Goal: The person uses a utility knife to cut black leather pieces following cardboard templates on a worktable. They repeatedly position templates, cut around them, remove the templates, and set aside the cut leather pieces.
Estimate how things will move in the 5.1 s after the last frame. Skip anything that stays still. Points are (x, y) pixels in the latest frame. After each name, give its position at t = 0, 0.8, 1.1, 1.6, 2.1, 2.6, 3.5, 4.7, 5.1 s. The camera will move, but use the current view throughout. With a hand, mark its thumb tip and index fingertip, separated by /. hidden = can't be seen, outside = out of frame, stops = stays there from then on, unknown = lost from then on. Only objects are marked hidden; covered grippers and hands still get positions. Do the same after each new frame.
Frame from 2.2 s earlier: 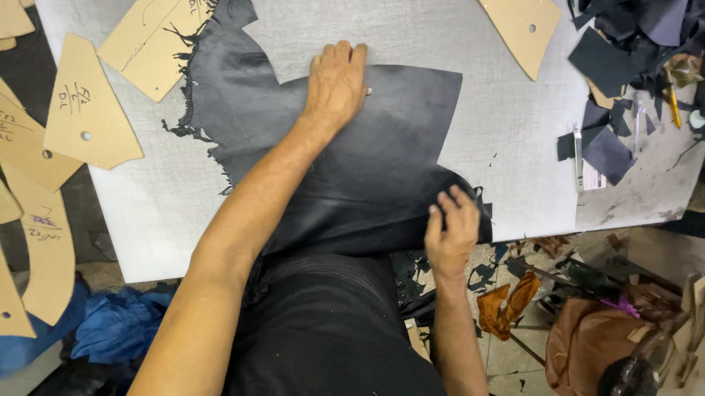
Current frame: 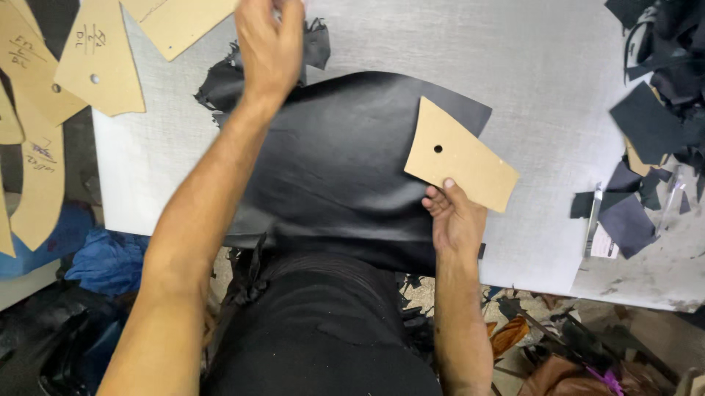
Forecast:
large black leather hide: (336, 165) (358, 157) (308, 153) stops
small trapezoid cardboard template: (457, 154) (488, 106) (426, 107) (423, 123) (416, 119) (423, 119) stops
silver utility knife: (593, 220) (593, 220) (593, 220) (593, 220) (593, 220) (591, 209) (399, 76) (457, 98) (532, 155)
left hand: outside (348, 84)/(361, 73) (359, 130)/(378, 94) (357, 129)/(378, 98) (351, 127)/(372, 93) (413, 184)/(418, 163) (461, 197)/(463, 139) (445, 193)/(450, 139) (422, 163)/(440, 127)
right hand: (452, 181)/(454, 171) (503, 145)/(499, 129) (398, 149)/(398, 132) (455, 152)/(471, 135) (450, 146)/(466, 127) (584, 225)/(595, 214) (406, 105)/(383, 95) (473, 117)/(457, 98) (547, 175)/(540, 159)

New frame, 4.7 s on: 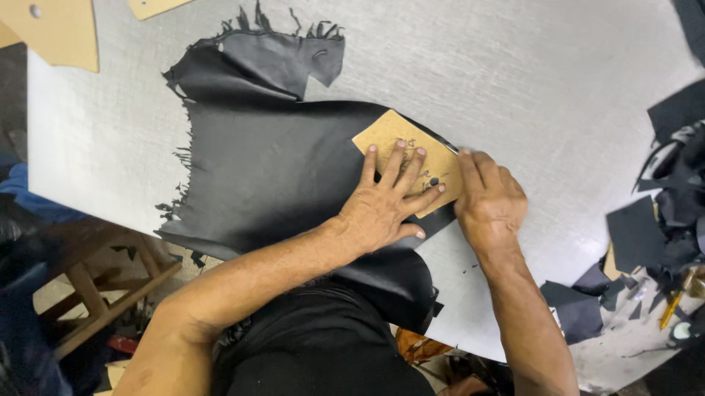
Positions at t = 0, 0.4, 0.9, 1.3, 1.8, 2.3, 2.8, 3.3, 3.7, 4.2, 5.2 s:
large black leather hide: (286, 171) (286, 171) (286, 171) (286, 171) (286, 171) (286, 171) (286, 171) (286, 171) (297, 199) (332, 221) (169, 131)
small trapezoid cardboard template: (410, 162) (410, 162) (410, 162) (410, 162) (410, 162) (410, 162) (417, 185) (573, 4) (573, 4) (573, 4) hidden
silver utility knife: (465, 156) (519, 236) (367, 160) (379, 170) (438, 232) (530, 176) (507, 237) (504, 220) (588, 219) stops
left hand: (423, 241)/(444, 187) (408, 204)/(439, 172) (422, 151)/(439, 162) (422, 156)/(434, 153) (410, 195)/(446, 154) (397, 191)/(436, 164) (407, 178)/(414, 155) (458, 130)/(481, 104) (202, 43)/(189, 28) (279, 142)/(267, 133) outside
right hand: (474, 175)/(465, 151) (527, 257)/(525, 240) (373, 174)/(375, 151) (380, 199)/(384, 164) (439, 243)/(433, 220) (512, 191)/(487, 173) (497, 224)/(511, 213) (505, 215)/(513, 207) (475, 261)/(497, 254) (450, 327)/(457, 328) (370, 247)/(396, 236)

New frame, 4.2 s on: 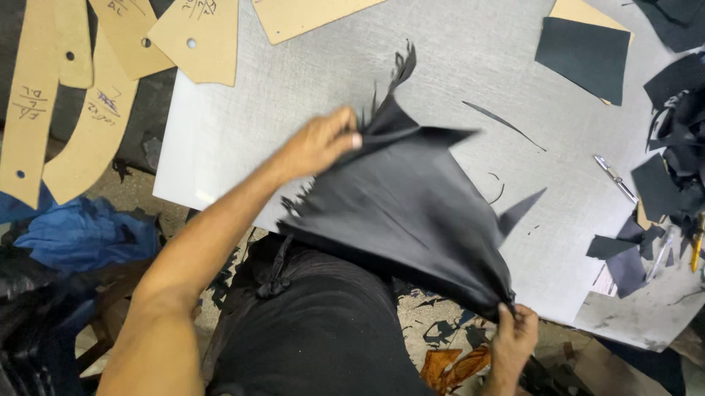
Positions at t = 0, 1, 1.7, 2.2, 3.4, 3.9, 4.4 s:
large black leather hide: (402, 209) (254, 144) (233, 152) (343, 212) (284, 118) (270, 109) (184, 68)
left hand: (360, 140)/(346, 136) (102, 43)/(73, 1) (332, 133)/(328, 118) (221, 140)/(211, 135) (146, 32)/(125, 2) (345, 170)/(347, 166) unknown
right hand: (506, 310)/(512, 310) (427, 238)/(450, 223) (386, 261)/(389, 259) (572, 253)/(575, 239) (552, 167)/(578, 141) (405, 267)/(402, 269) (481, 154)/(472, 151)

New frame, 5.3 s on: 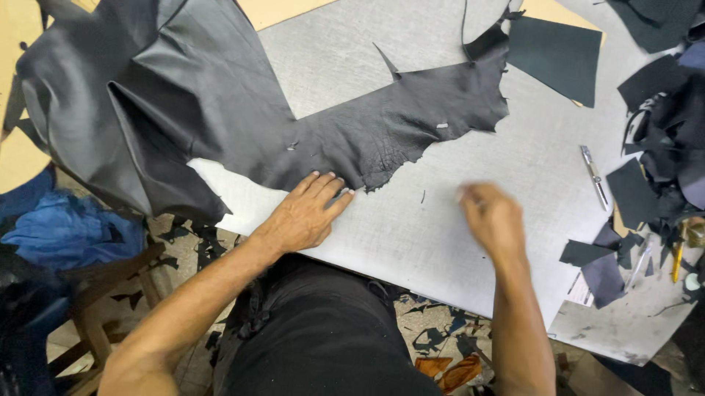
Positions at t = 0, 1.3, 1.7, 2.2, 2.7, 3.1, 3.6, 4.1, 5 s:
large black leather hide: (209, 105) (270, 144) (292, 156) (269, 141) (269, 141) (213, 104) (313, 154) (293, 165) (293, 165)
left hand: (323, 215)/(340, 192) (357, 221)/(349, 169) (488, 269)/(508, 208) (384, 222)/(376, 167) (334, 211)/(314, 163) (287, 149)/(280, 116) (276, 139)/(281, 126) (189, 57)/(180, 34) outside
right hand: (462, 200)/(462, 198) (511, 192)/(520, 199) (526, 196)/(527, 200) (542, 189)/(541, 194) (394, 243)/(401, 225) (350, 228)/(352, 212) (364, 213)/(366, 207) (355, 204)/(355, 199) (360, 160)/(367, 159)

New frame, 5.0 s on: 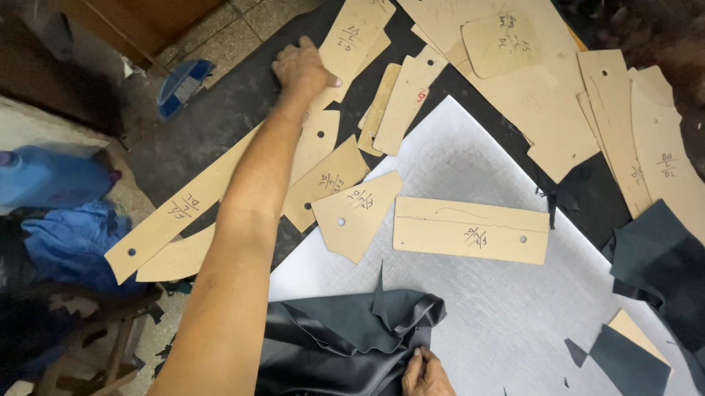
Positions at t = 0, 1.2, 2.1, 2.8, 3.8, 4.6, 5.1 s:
long cardboard template with curved notch: (352, 42) (423, 261) outside outside outside outside outside
left hand: (339, 80)/(311, 46) (358, 263)/(376, 249) outside outside outside/(351, 390) outside outside
right hand: (420, 348)/(425, 348) outside outside outside outside outside outside

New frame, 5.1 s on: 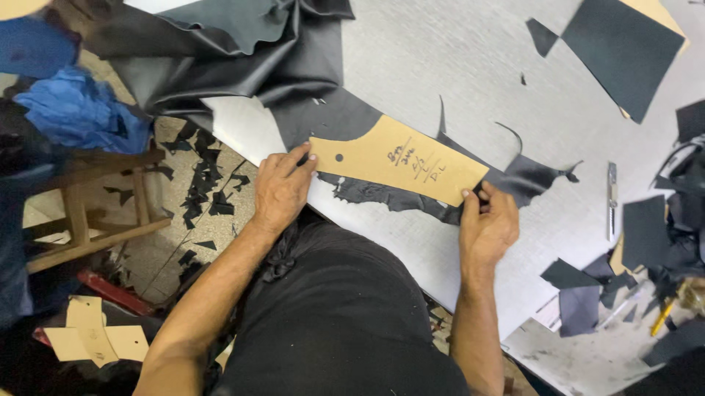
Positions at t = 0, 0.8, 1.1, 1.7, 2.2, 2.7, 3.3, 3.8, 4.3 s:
silver utility knife: (611, 200) (611, 200) (611, 200) (611, 200) (611, 200) (656, 220) (333, 136) (405, 126) (423, 132)
left hand: (312, 172)/(315, 156) (308, 171)/(312, 158) (309, 170)/(314, 157) (312, 167)/(317, 153) (298, 175)/(298, 157) (384, 240)/(392, 199) (391, 229)/(382, 175) (390, 226)/(386, 178) (388, 216)/(394, 171)
right hand: (468, 193)/(480, 188) (455, 205)/(461, 194) (457, 205)/(463, 194) (460, 202)/(469, 189) (556, 219)/(576, 207) (649, 220)/(659, 202) (361, 149)/(347, 130) (415, 152)/(394, 132) (451, 161)/(437, 134)

